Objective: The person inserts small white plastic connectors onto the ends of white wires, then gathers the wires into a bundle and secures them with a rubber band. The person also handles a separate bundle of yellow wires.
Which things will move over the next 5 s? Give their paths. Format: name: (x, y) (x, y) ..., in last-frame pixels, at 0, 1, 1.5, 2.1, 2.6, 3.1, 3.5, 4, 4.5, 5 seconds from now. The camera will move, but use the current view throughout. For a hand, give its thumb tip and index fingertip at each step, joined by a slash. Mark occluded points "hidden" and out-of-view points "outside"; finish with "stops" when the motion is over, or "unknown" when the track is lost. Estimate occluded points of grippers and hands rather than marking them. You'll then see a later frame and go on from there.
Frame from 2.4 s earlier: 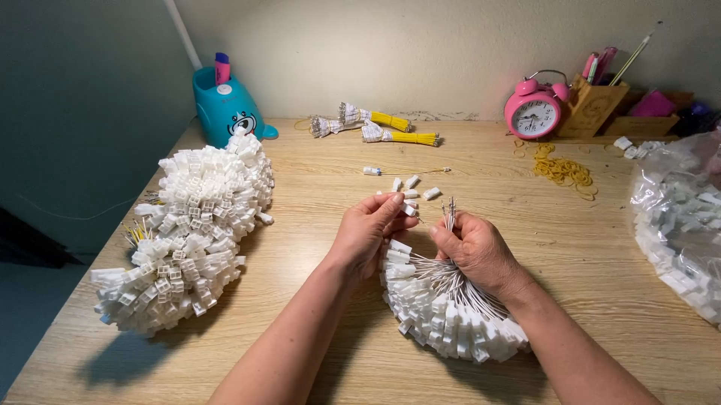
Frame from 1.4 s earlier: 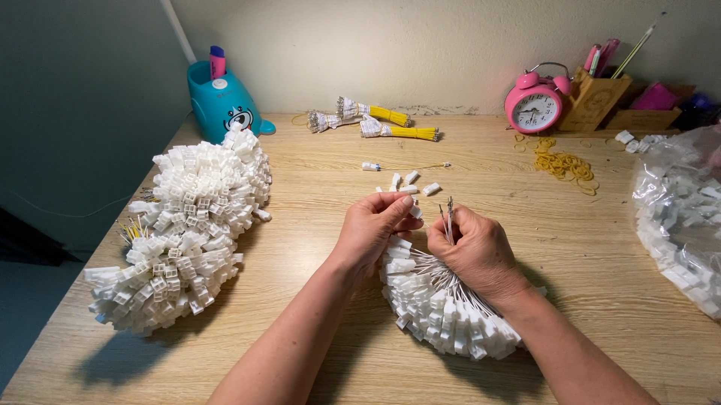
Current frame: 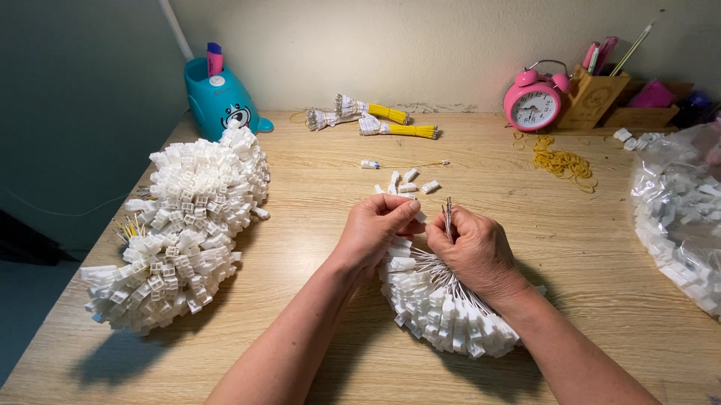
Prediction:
left hand: (421, 201)/(414, 206) (430, 208)/(431, 201) (420, 209)/(421, 205) (419, 202)/(417, 206) (419, 210)/(419, 214) (400, 203)/(400, 192) (402, 219)/(395, 204) (400, 209)/(399, 200) (401, 215)/(406, 200) (407, 215)/(415, 202)
right hand: (435, 225)/(440, 231) (414, 237)/(416, 236) (427, 225)/(431, 230) (429, 227)/(435, 228) (428, 226)/(433, 232) (434, 226)/(438, 229) (431, 227)/(435, 230) (432, 228)/(436, 231) (435, 225)/(440, 229) (438, 224)/(445, 232)

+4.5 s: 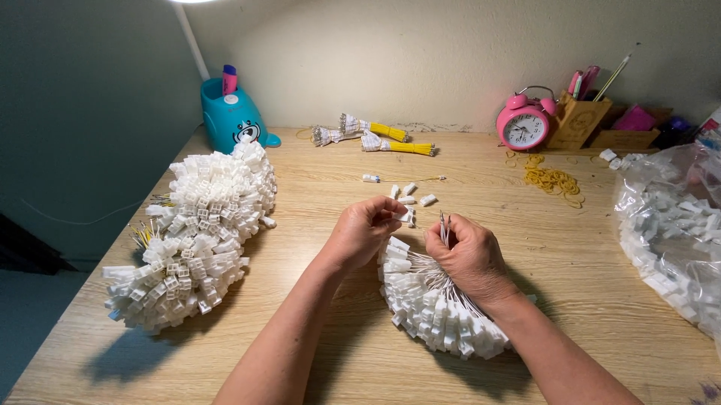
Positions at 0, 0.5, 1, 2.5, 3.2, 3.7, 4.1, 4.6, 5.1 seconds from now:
small white plastic connector: (403, 216) (408, 222) (413, 225) (412, 221) (405, 214) (408, 217) (410, 220) (414, 225) (416, 227)
left hand: (400, 225)/(405, 212) (406, 226)/(413, 213) (409, 218)/(416, 207) (410, 218)/(410, 207) (400, 209)/(402, 198) (403, 215)/(406, 204) (408, 216)/(409, 206) (411, 219)/(412, 210) (414, 219)/(413, 212)

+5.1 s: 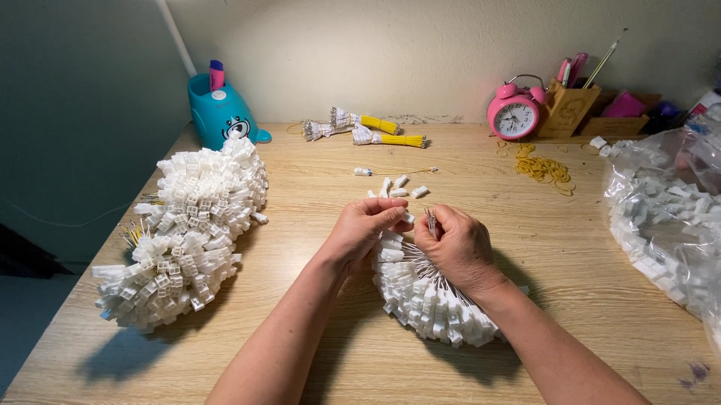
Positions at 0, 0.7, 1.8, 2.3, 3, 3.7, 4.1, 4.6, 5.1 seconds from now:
left hand: (406, 210)/(405, 203) (394, 228)/(406, 219) (408, 207)/(408, 205) (414, 215)/(413, 212) (414, 215)/(415, 214) (413, 218)/(413, 216) (416, 220)/(412, 219) (396, 205)/(395, 202) (405, 209)/(402, 204)
right hand: (424, 223)/(430, 230) (410, 235)/(418, 231) (419, 226)/(421, 225) (421, 221)/(421, 223) stops

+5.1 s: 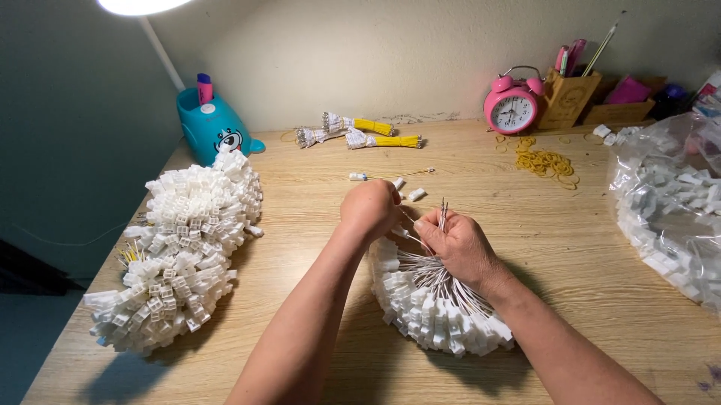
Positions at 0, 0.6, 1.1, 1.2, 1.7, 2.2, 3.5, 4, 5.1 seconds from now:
small white plastic connector: hidden (390, 193) (395, 201) (396, 202) (398, 203) (399, 205) (402, 207) (403, 210) (407, 217)
left hand: (401, 212)/(398, 207) (393, 193)/(392, 185) (395, 195)/(394, 194) (396, 197)/(394, 195) (397, 199)/(392, 196) (399, 201)/(394, 197) (400, 203)/(396, 198) (405, 208)/(401, 192) (410, 217)/(404, 204)

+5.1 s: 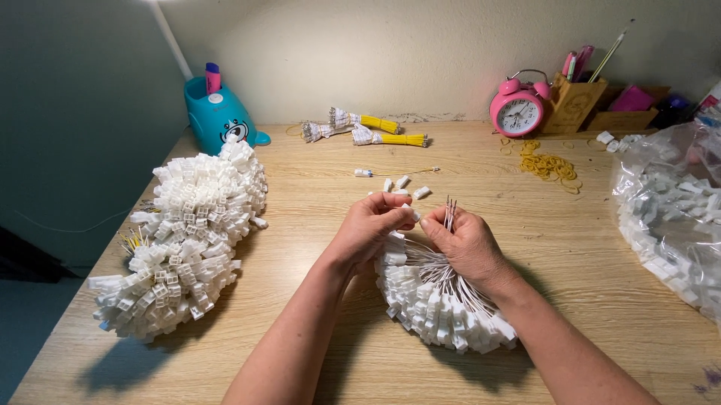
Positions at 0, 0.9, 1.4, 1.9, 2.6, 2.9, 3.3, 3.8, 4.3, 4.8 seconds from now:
small white plastic connector: (421, 192) (421, 192) (421, 192) (413, 197) (401, 203) (407, 208) (405, 206) (410, 211) stops
left hand: (416, 214)/(410, 202) (429, 208)/(427, 203) (418, 200)/(416, 193) (420, 190)/(421, 186) (395, 208)/(400, 196) (403, 213)/(408, 203) (402, 211)/(407, 198) (409, 213)/(415, 201) (410, 207)/(414, 196) (412, 205)/(413, 196)

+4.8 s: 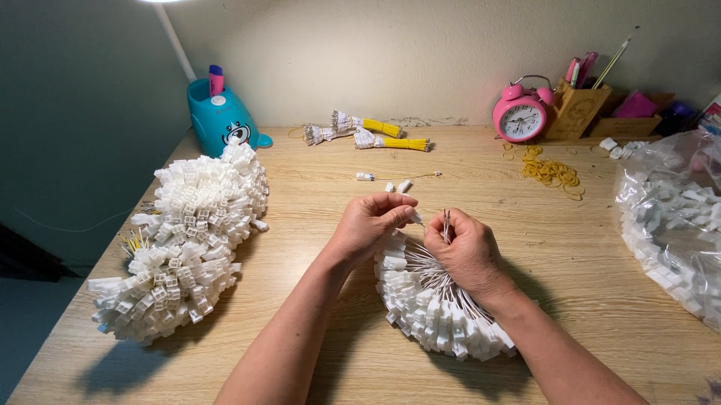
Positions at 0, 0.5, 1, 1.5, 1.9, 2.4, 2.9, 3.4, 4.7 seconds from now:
small white plastic connector: hidden hidden hidden hidden hidden (402, 207) (404, 198) (405, 187) (417, 214)
left hand: (413, 210)/(414, 201) (419, 216)/(418, 210) (408, 221)/(409, 222) (432, 213)/(432, 207) (420, 214)/(418, 215) (387, 203)/(390, 194) (404, 210)/(408, 209) (407, 189)/(399, 185) (422, 202)/(413, 200)
right hand: (431, 232)/(435, 233) (431, 232)/(434, 235) (418, 233)/(424, 235) (412, 231)/(416, 230) (426, 228)/(429, 231) (426, 222)/(430, 230) (421, 224)/(425, 228) (426, 227)/(427, 231) (430, 229)/(433, 233)

